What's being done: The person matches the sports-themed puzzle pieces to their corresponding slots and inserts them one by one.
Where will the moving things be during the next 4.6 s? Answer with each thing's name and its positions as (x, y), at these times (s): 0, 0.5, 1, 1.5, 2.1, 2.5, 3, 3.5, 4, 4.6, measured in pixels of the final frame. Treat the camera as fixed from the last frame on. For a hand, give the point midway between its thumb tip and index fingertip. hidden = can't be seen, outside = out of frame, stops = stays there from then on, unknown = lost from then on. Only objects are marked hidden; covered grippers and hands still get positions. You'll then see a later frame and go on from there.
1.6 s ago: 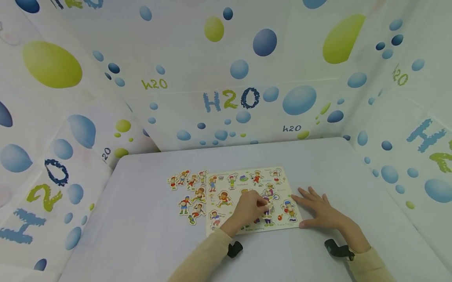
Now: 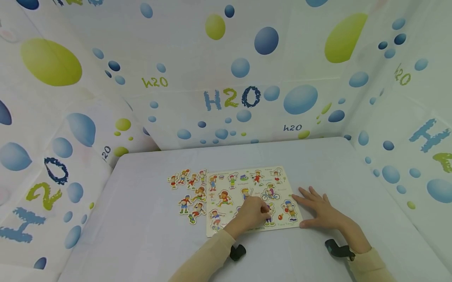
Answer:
roller skater puzzle piece: (184, 205) (184, 205) (184, 205) (184, 205) (184, 205) (184, 205) (185, 205) (185, 204) (183, 203) (193, 200)
left hand: (264, 214) (264, 214) (264, 212) (234, 193) (195, 188) (181, 196) (180, 202) (180, 203) (178, 201) (189, 200)

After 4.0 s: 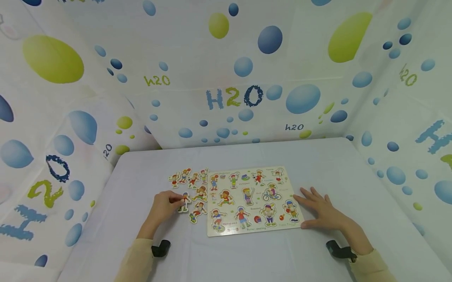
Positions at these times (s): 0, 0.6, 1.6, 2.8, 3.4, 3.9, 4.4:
roller skater puzzle piece: (184, 202) (194, 200) (244, 216) stops
left hand: (179, 201) (190, 199) (239, 212) (238, 217) (239, 218) (237, 215) (213, 199)

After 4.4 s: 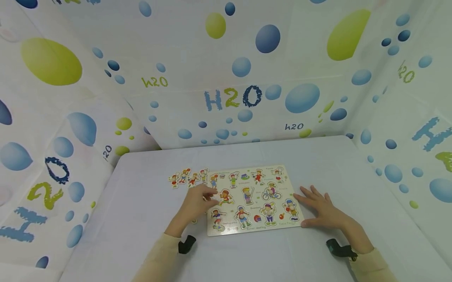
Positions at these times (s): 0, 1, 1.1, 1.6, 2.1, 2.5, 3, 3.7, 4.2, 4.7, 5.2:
skateboarder puzzle piece: (194, 220) (194, 220) (194, 220) (196, 213) (197, 212) (195, 211) (204, 214) (218, 220) stops
left hand: (213, 198) (196, 207) (196, 207) (197, 209) (196, 209) (193, 207) (202, 208) (215, 213) (215, 214) stops

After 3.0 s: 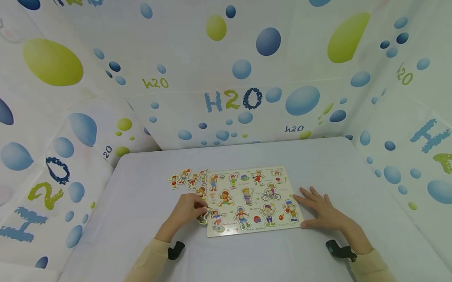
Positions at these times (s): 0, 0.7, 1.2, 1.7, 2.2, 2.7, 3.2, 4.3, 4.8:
skateboarder puzzle piece: (204, 215) (218, 220) stops
left hand: (202, 209) (215, 214) (215, 215) (216, 217) (215, 217) (216, 217) (213, 210) (198, 194) (198, 194)

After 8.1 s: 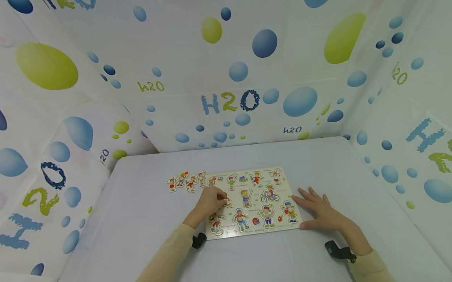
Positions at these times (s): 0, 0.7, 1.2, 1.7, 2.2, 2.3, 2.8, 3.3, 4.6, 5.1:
soccer player puzzle piece: (191, 183) (191, 183) (191, 183) (191, 183) (191, 183) (191, 183) (191, 183) (192, 184) (205, 179) (226, 174)
left hand: (222, 200) (222, 200) (222, 200) (216, 196) (189, 178) (187, 177) (185, 180) (187, 181) (199, 173) (220, 169)

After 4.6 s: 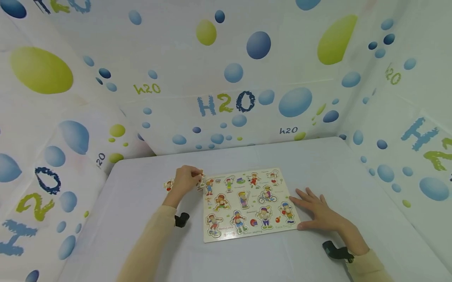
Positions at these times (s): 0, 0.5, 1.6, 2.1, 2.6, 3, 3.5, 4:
soccer player puzzle piece: (201, 181) (222, 175) (254, 178) stops
left hand: (196, 175) (217, 170) (249, 173) (251, 176) stops

